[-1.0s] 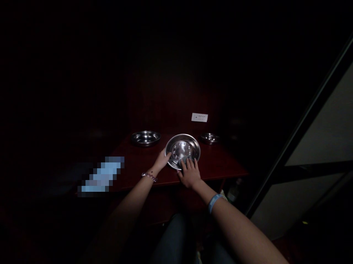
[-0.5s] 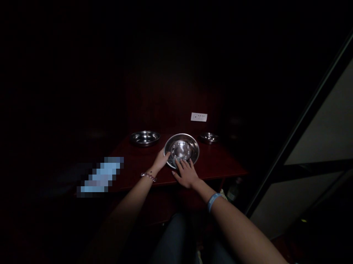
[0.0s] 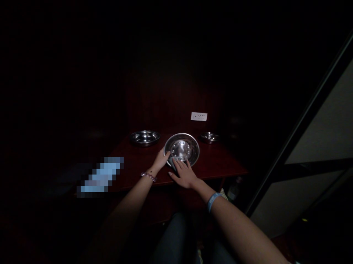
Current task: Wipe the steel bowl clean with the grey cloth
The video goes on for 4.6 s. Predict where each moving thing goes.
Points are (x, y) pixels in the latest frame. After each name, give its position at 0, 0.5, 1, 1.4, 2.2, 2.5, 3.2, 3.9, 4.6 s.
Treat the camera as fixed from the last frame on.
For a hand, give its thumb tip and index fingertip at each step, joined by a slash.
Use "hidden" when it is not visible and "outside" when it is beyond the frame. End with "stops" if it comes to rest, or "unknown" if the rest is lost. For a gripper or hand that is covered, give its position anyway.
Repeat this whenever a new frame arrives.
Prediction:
grey cloth: (174, 162) (176, 162) (188, 158) (191, 154) (174, 162) (174, 163) (188, 160) (188, 159) (179, 162)
right hand: (169, 174)/(173, 159) (174, 172)/(176, 160) (183, 166)/(184, 157) (187, 163)/(188, 152) (170, 171)/(173, 159) (172, 174)/(174, 159) (183, 167)/(186, 157) (180, 170)/(186, 158) (174, 173)/(178, 160)

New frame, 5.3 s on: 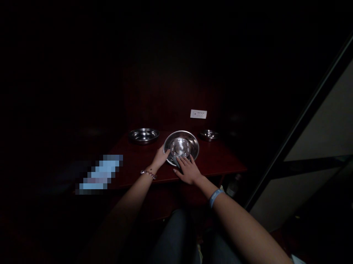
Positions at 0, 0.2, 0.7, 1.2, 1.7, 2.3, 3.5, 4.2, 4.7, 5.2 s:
grey cloth: (179, 160) (179, 160) (179, 160) (179, 160) (179, 161) (190, 153) (179, 156) (177, 159) (185, 158) (190, 154)
right hand: (174, 170)/(177, 158) (174, 170)/(177, 158) (174, 170)/(177, 158) (174, 170)/(177, 158) (174, 170)/(177, 158) (187, 161)/(188, 151) (172, 164)/(174, 154) (177, 166)/(176, 159) (184, 163)/(183, 162) (188, 159)/(186, 158)

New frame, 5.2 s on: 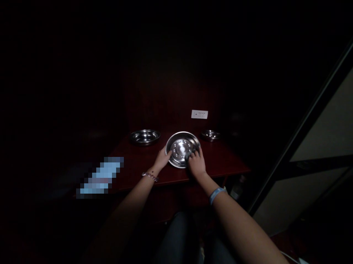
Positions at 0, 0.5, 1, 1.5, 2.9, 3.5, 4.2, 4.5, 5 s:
grey cloth: (191, 155) (177, 159) (176, 156) (189, 158) (181, 163) stops
right hand: (190, 160)/(188, 159) (175, 162)/(175, 159) (175, 160)/(174, 155) (185, 164)/(186, 161) (179, 168)/(179, 159) (181, 169)/(179, 159) (179, 171)/(179, 158) stops

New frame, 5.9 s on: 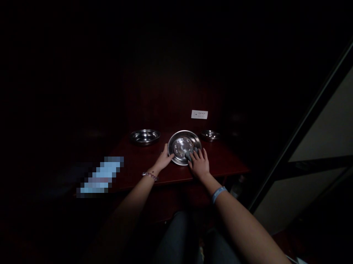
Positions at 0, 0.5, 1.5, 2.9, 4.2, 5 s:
grey cloth: (191, 155) (187, 157) (180, 159) (179, 160) (182, 161) (182, 162)
right hand: (188, 161)/(190, 153) (183, 164)/(186, 156) (180, 166)/(179, 158) (182, 170)/(179, 159) stops

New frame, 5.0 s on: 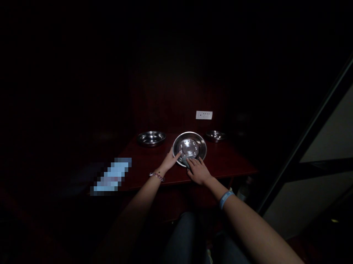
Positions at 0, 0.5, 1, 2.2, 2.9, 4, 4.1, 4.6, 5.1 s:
grey cloth: (188, 162) (188, 162) (188, 162) (192, 158) (185, 160) (189, 159) (187, 159) (191, 159) (195, 155)
right hand: (187, 170)/(186, 159) (187, 170)/(187, 159) (186, 170)/(185, 158) (189, 166)/(192, 157) (183, 170)/(185, 158) (188, 169)/(188, 158) (187, 170)/(187, 158) (191, 167)/(189, 158) (194, 164)/(195, 153)

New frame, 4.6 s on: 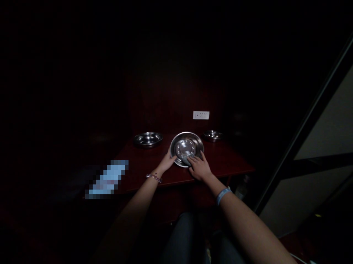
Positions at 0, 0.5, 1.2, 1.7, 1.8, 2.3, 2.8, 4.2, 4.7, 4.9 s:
grey cloth: (188, 159) (192, 155) (181, 160) (190, 159) (193, 158) (189, 160) (188, 160) (192, 157) (187, 160) (186, 160)
left hand: (178, 156)/(175, 144) (178, 156)/(176, 144) (177, 155)/(176, 146) (177, 155)/(177, 146) (177, 155)/(176, 145) (177, 154)/(175, 145) (184, 158)/(177, 146) (174, 151)/(175, 148) stops
right hand: (188, 167)/(187, 158) (191, 164)/(192, 154) (183, 170)/(181, 159) (191, 166)/(189, 158) (193, 164)/(191, 158) (191, 166)/(189, 159) (185, 169)/(188, 158) (191, 162)/(190, 155) (187, 168)/(185, 159) (186, 169)/(185, 159)

